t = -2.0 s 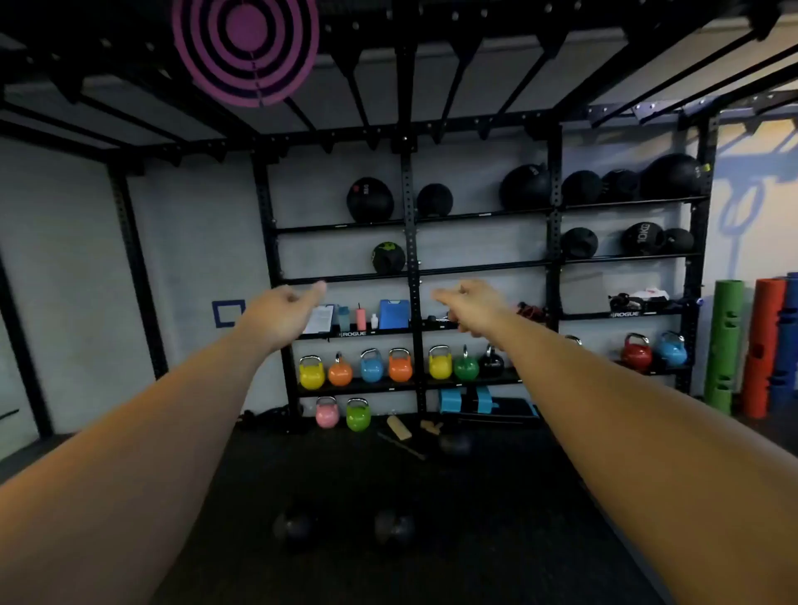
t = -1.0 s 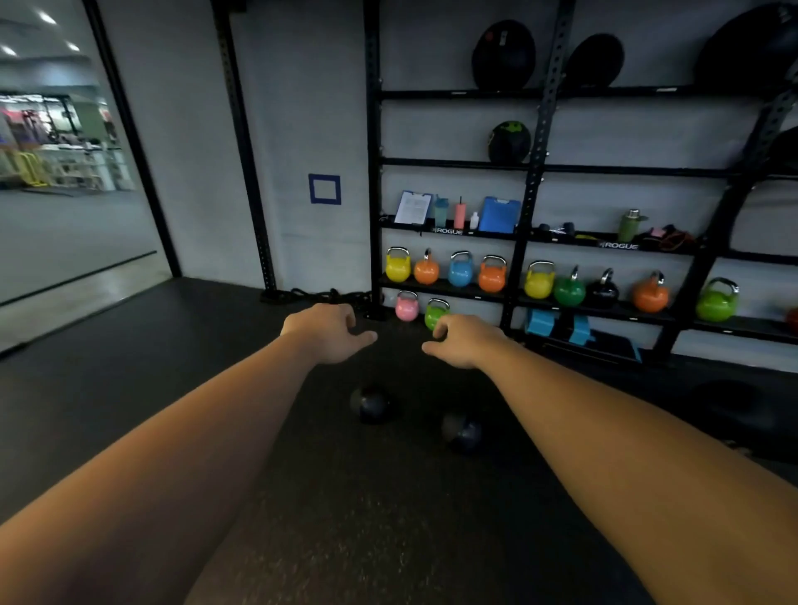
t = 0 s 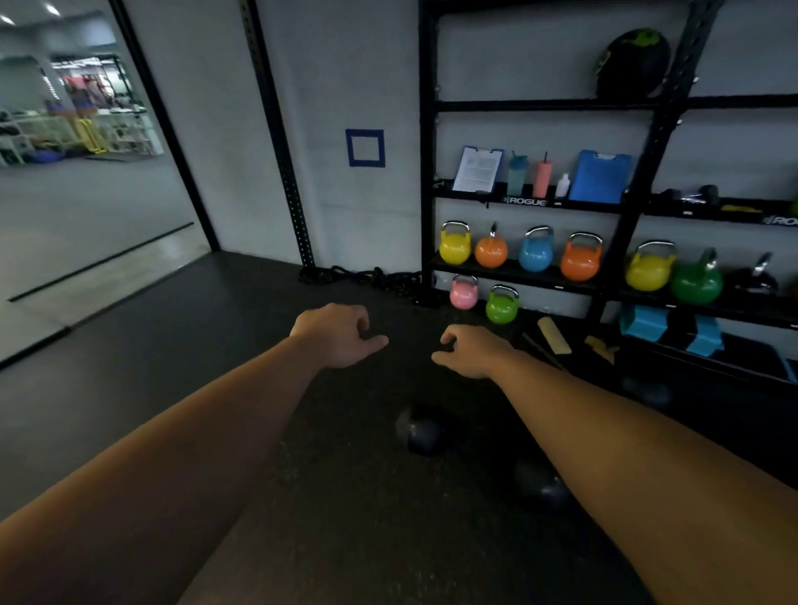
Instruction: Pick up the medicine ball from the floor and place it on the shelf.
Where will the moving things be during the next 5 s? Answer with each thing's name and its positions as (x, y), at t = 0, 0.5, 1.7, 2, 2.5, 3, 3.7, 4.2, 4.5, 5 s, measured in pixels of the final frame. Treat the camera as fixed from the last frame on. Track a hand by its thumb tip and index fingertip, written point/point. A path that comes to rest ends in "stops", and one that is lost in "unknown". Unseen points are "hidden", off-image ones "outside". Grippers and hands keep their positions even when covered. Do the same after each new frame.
small black medicine ball: (423, 429) (423, 429) (423, 429) (423, 429) (418, 422) (416, 296) (410, 83) (447, 68) (455, 64) (454, 74)
left hand: (389, 337)/(364, 331) (378, 290)/(363, 291) (419, 335)/(409, 343) (418, 377)/(405, 387) (418, 390)/(407, 409) (412, 277)/(403, 289) (414, 59)/(411, 68) (445, 51)/(436, 57) (456, 51)/(452, 50) (465, 58)/(468, 59)
right hand: (432, 355)/(443, 342) (416, 308)/(425, 303) (433, 344)/(444, 352) (427, 386)/(439, 395) (425, 391)/(434, 406) (423, 280)/(436, 286) (426, 60)/(448, 59) (455, 52)/(472, 46) (462, 51)/(477, 45) (462, 58)/(464, 59)

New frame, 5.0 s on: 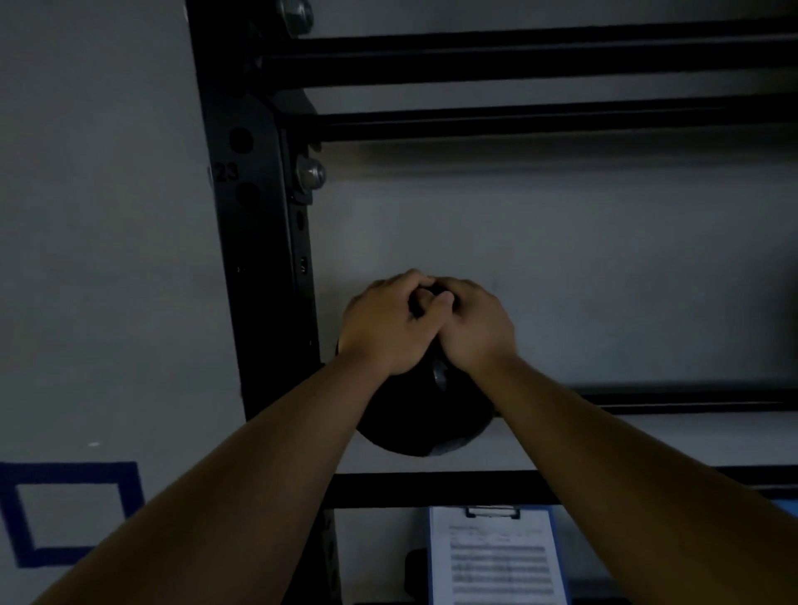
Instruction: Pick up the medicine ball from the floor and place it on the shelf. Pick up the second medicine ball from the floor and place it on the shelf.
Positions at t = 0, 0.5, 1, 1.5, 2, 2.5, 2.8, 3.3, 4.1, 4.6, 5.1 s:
small black medicine ball: (421, 372) (439, 397) (462, 408) stops
left hand: (446, 291)/(436, 285) (596, 445)/(508, 396) unknown
right hand: (425, 285)/(420, 282) (522, 422)/(518, 351) unknown

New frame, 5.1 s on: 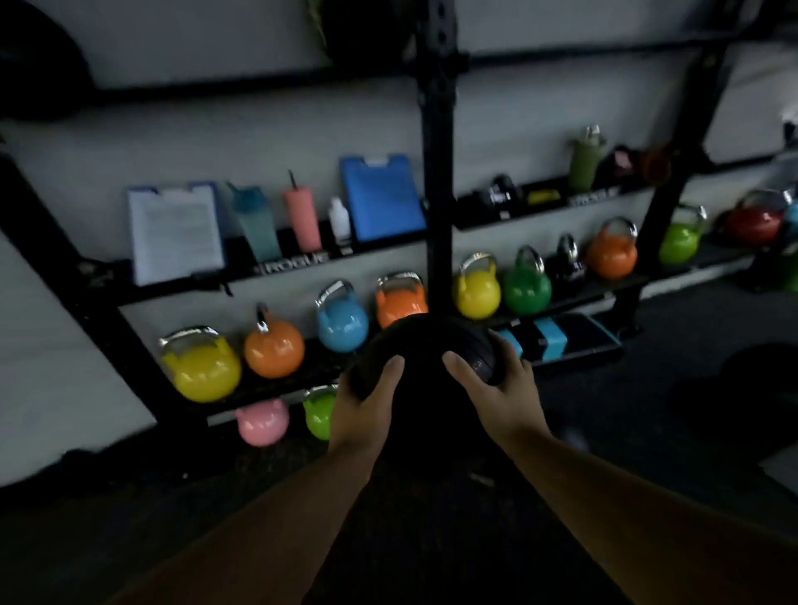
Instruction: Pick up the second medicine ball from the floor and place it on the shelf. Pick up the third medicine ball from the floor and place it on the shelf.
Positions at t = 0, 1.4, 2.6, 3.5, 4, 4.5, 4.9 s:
small black medicine ball: (428, 393) (158, 30) (165, 55) stops
left hand: (389, 347)/(373, 353) outside outside outside (702, 96)/(667, 103) (607, 156)/(592, 160) (608, 220)/(597, 218)
right hand: (445, 346)/(477, 319) outside outside outside outside (747, 177)/(784, 173) (692, 259)/(717, 264)

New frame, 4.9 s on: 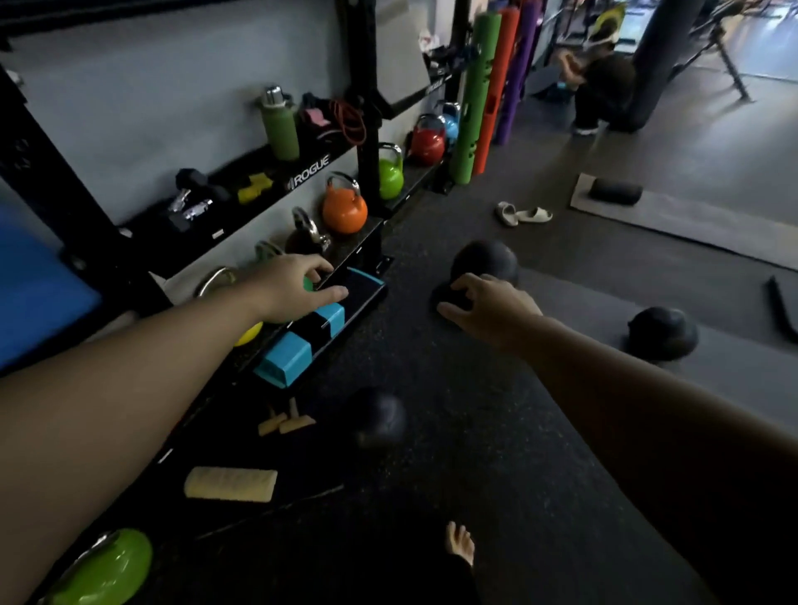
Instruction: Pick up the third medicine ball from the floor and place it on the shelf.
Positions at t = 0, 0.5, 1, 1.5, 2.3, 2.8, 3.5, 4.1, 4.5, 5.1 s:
black stitched medicine ball: (374, 418) (374, 418) (375, 418) (370, 394) (162, 113) outside hidden hidden hidden hidden
left hand: (349, 288)/(333, 270) (342, 333)/(328, 331) (360, 388)/(347, 395) (360, 369)/(344, 373) (99, 21)/(22, 19) unknown
right hand: (438, 305)/(455, 291) (389, 335)/(398, 327) (371, 392)/(382, 382) (370, 372)/(384, 361) (158, 38)/(180, 13) unknown

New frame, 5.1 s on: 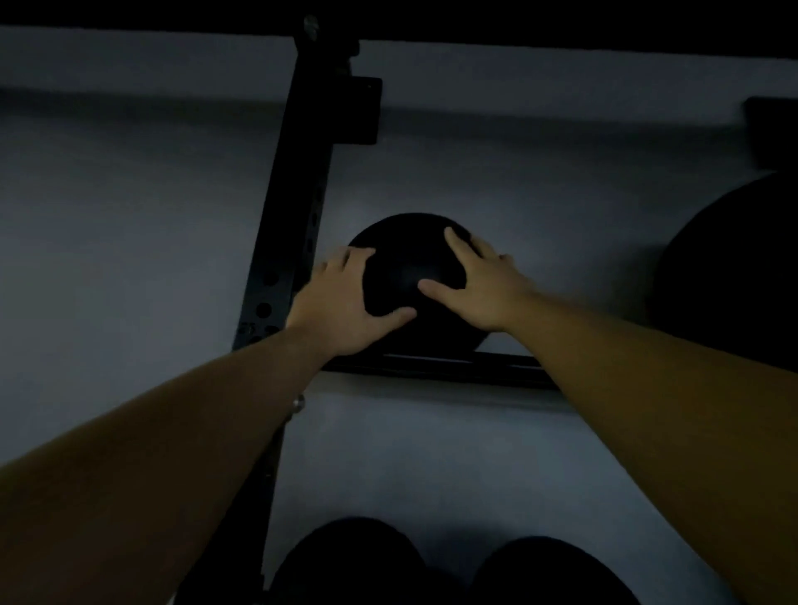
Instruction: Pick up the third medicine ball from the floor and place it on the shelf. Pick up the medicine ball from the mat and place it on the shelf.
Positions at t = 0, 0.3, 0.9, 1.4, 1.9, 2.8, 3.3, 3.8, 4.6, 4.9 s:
black stitched medicine ball: (415, 284) (447, 284) stops
left hand: (418, 309)/(373, 254) (483, 322)/(444, 315) unknown
right hand: (424, 283)/(452, 233) (551, 300)/(559, 290) unknown

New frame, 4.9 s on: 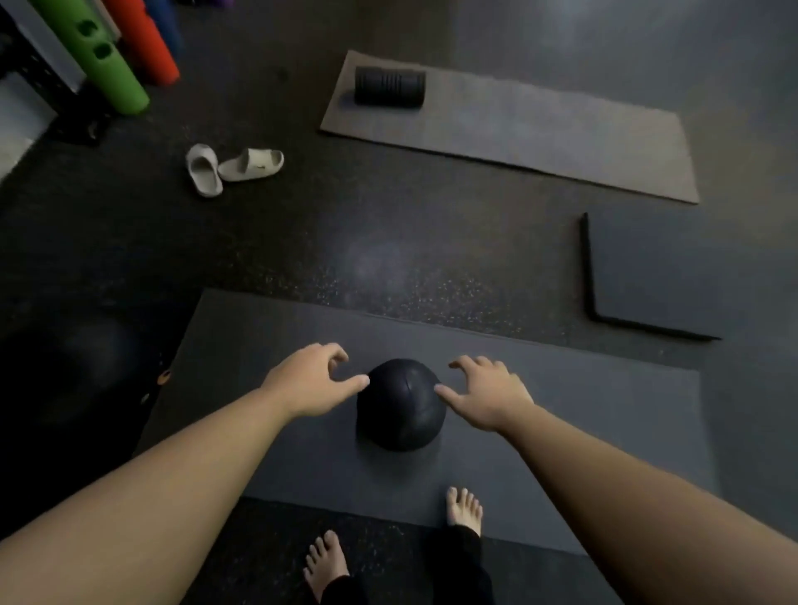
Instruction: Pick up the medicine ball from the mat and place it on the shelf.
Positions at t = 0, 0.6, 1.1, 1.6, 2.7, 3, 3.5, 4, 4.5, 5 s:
black stitched medicine ball: (401, 404) (403, 405) (385, 391) (167, 205) hidden hidden hidden hidden hidden hidden
left hand: (372, 375)/(351, 359) (376, 373)/(360, 383) (354, 356)/(346, 364) (27, 130)/(47, 161) unknown
right hand: (434, 383)/(452, 363) (410, 365)/(422, 361) (390, 352)/(401, 338) (156, 109)/(199, 87) unknown

